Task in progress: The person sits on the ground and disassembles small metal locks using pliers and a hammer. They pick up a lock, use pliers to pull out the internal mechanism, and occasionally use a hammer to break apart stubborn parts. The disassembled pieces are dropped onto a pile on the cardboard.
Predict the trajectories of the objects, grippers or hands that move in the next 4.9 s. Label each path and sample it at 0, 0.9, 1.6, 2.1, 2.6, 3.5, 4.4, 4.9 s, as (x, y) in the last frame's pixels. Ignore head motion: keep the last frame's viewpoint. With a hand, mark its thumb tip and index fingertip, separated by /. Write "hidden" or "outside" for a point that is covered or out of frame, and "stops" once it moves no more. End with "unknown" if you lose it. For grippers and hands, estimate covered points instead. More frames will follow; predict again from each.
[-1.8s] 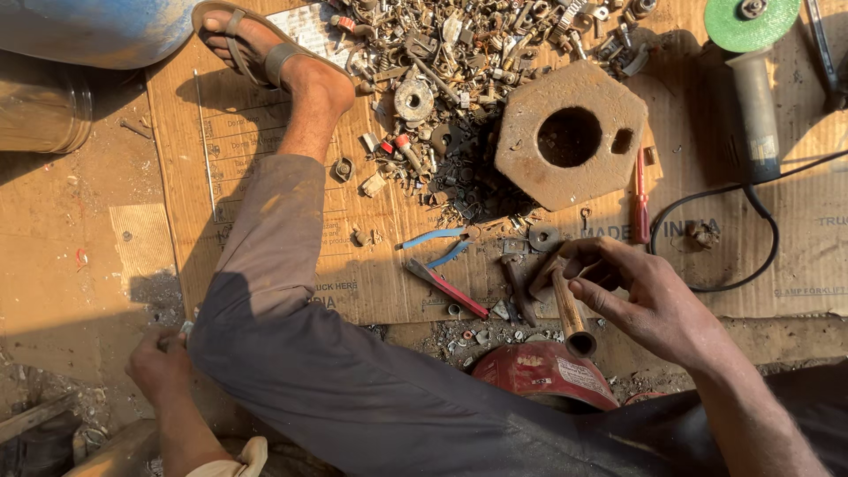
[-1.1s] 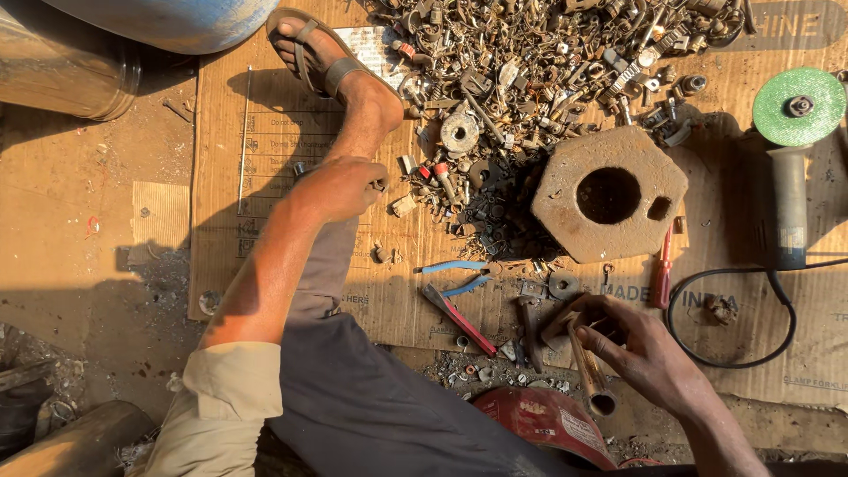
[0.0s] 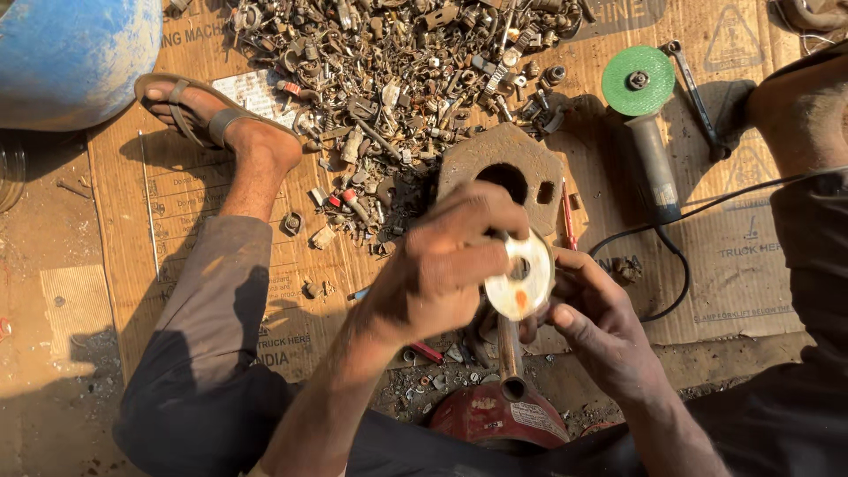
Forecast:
round metal disc with centre hole and rust spot: (518, 273) (538, 387) (538, 437) (506, 412) (484, 380) (518, 382) (531, 403) (86, 264)
left hand: (507, 248)/(502, 269) (527, 402)/(517, 382) (539, 425)/(528, 399) (496, 427)/(488, 397) (485, 383)/(461, 370) (531, 420)/(508, 412) (536, 424)/(535, 437) (138, 352)/(127, 346)
right hand: (556, 311)/(532, 258) (569, 423)/(552, 319) (584, 450)/(525, 340) (562, 426)/(502, 346) (536, 373)/(480, 357) (550, 370)/(482, 356) (593, 378)/(482, 371) (481, 385)/(461, 370)

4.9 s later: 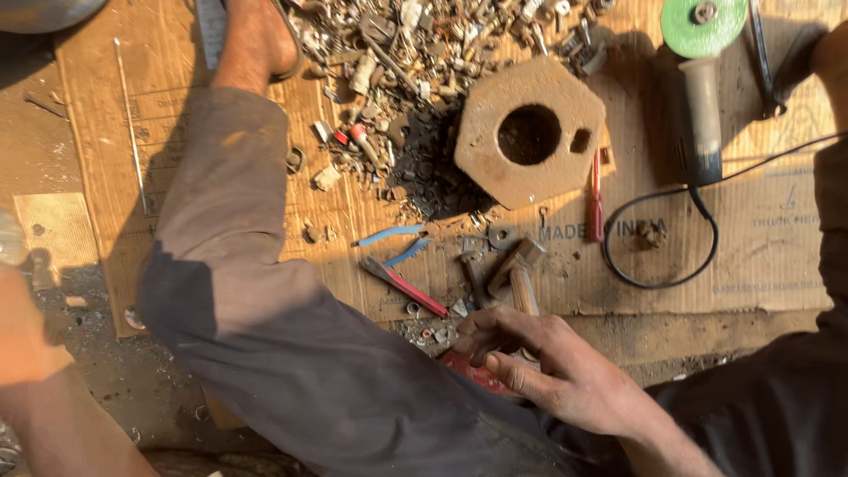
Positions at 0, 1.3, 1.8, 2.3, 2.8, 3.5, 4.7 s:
small brass valve with white and red knob: hidden hidden hidden hidden (593, 315) (561, 317) (550, 315)
left hand: (95, 333)/(79, 327) (406, 99)/(408, 65) (606, 378)/(631, 324) (634, 421)/(650, 376) (610, 384)/(582, 315) (559, 301)/(530, 311) (505, 271)/(494, 307)
right hand: (489, 364)/(465, 346) (510, 299)/(514, 265) (573, 295)/(537, 300) (553, 350)/(523, 331) (600, 312)/(572, 329) (585, 284)/(548, 328) (585, 323)/(539, 294)

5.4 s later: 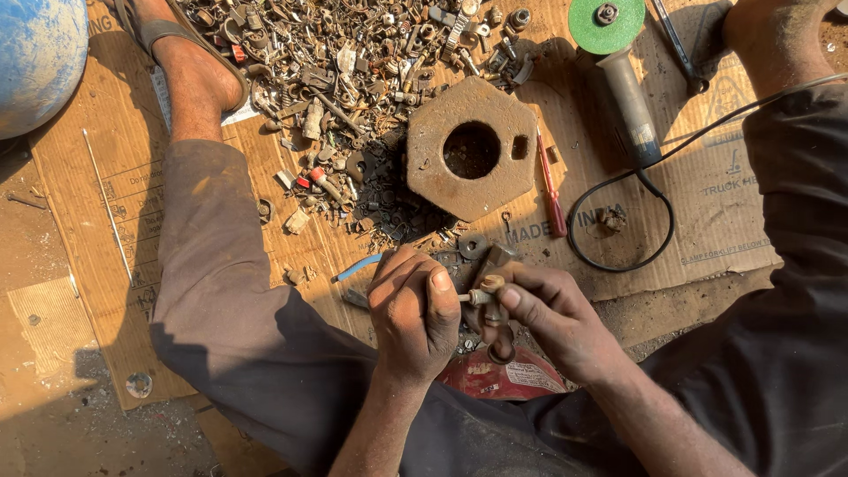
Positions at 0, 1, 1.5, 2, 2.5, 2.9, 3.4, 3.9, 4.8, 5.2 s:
small brass valve with white and red knob: (482, 297) (481, 272) (480, 271) (482, 269) (479, 256) (328, 239) (398, 266) (226, 287) (352, 334) (428, 445)
blue-handled pliers: (360, 266) (360, 266) (360, 266) (360, 266) (360, 266) (360, 266) (360, 266) (360, 266) (434, 281) outside
left hand: (441, 266)/(440, 296) (476, 265)/(448, 219) (452, 251)/(444, 218) (460, 269)/(460, 239) (474, 273)/(465, 230) (318, 235)/(341, 230) (409, 276)/(422, 271) (262, 276)/(278, 279) (312, 330)/(330, 323) (350, 452)/(391, 415)
right hand: (499, 294)/(483, 285) (502, 295)/(498, 253) (501, 293)/(498, 251) (500, 290)/(495, 250) (505, 279)/(494, 239) (589, 206)/(585, 185) (610, 205)/(605, 190) (464, 301)/(452, 283) (441, 279)/(440, 265) outside

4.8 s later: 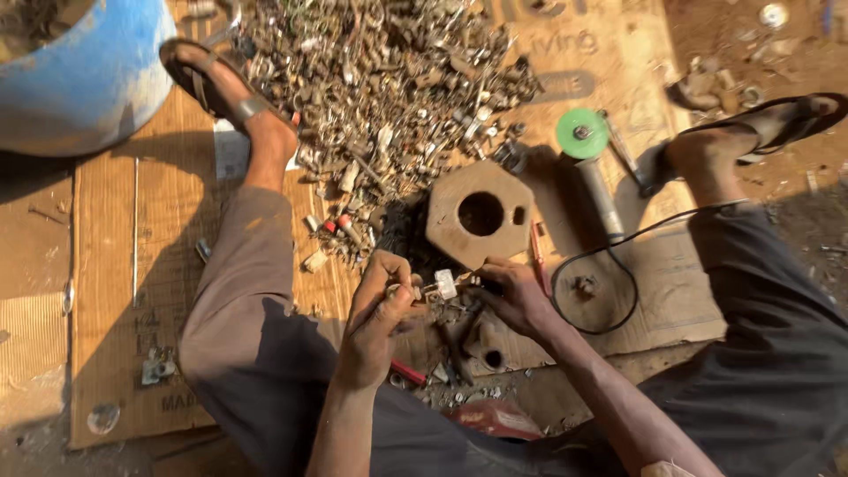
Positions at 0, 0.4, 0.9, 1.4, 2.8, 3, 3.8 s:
small brass valve with white and red knob: (429, 288) (511, 355) outside (609, 251) (594, 200) (596, 205) (589, 209)
blue-handled pliers: (474, 282) outside outside (678, 354) (586, 274) stops
left hand: (402, 275)/(407, 281) (456, 343)/(477, 334) outside/(589, 449) (566, 220)/(561, 244) (571, 192)/(564, 203) stops
right hand: (475, 288)/(475, 276) outside outside (659, 406)/(633, 340) (591, 342)/(568, 280) (588, 347)/(569, 276) (588, 352)/(561, 282)

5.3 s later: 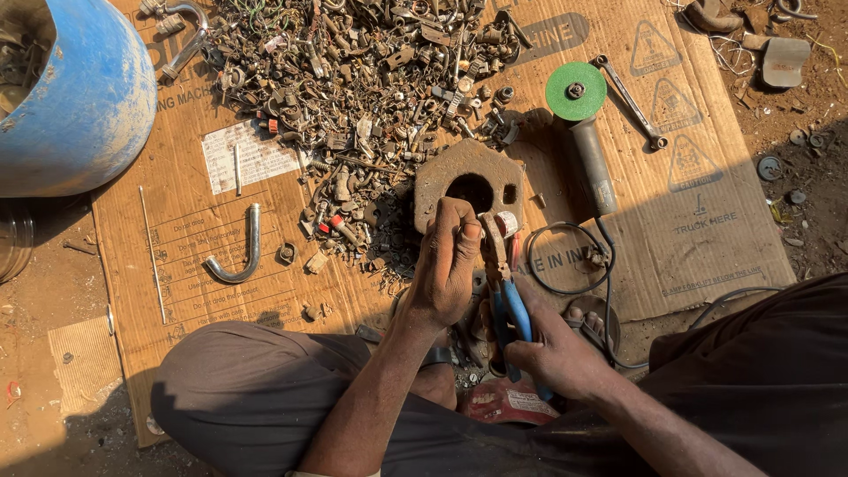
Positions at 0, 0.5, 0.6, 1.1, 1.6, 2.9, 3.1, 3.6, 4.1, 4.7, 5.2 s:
right hand: (510, 355)/(517, 275) (508, 353)/(498, 280) (506, 353)/(492, 279) (512, 357)/(489, 301) (511, 354)/(509, 274) (512, 353)/(507, 267) (499, 355)/(483, 294) (514, 354)/(488, 279) (507, 353)/(506, 274) (510, 356)/(502, 273) (508, 354)/(508, 268)

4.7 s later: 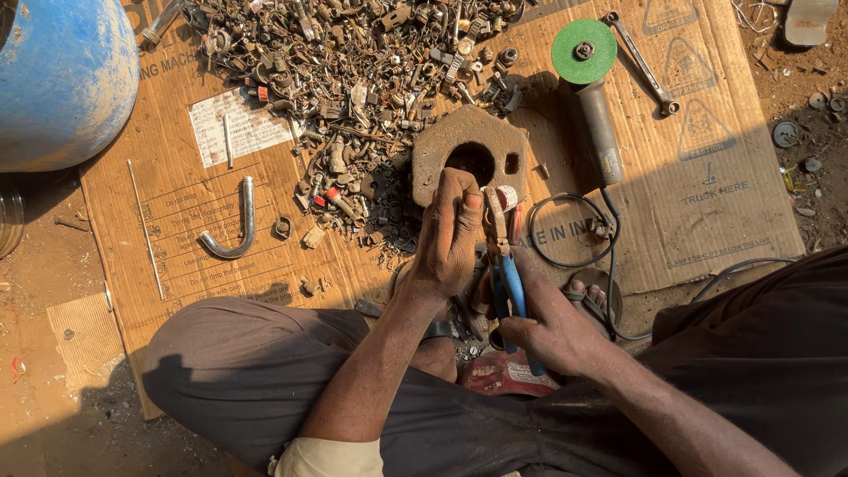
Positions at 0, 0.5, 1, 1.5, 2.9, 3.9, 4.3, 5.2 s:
small brass valve with white and red knob: (490, 200) (492, 201) (496, 198) (483, 207) (426, 288) (430, 183) (441, 185) (457, 197)
blue-handled pliers: (505, 261) (506, 262) (509, 259) (508, 267) (498, 359) (545, 209) (579, 187) (557, 213)
hammer with steel pipe handle: hidden hidden hidden hidden hidden (508, 296) (508, 296) (540, 247)
left hand: (469, 191)/(475, 200) (472, 191)/(478, 199) (467, 188)/(478, 193) (453, 185)/(461, 195) (403, 215)/(422, 253) (415, 173)/(423, 183) (441, 195)/(431, 188) (450, 194)/(442, 195)
right hand: (512, 332)/(504, 247) (510, 330)/(511, 242) (507, 326)/(503, 238) (517, 330)/(498, 258) (523, 399)/(475, 358) (547, 242)/(557, 229) (556, 241)/(572, 248) (527, 262)/(531, 234)

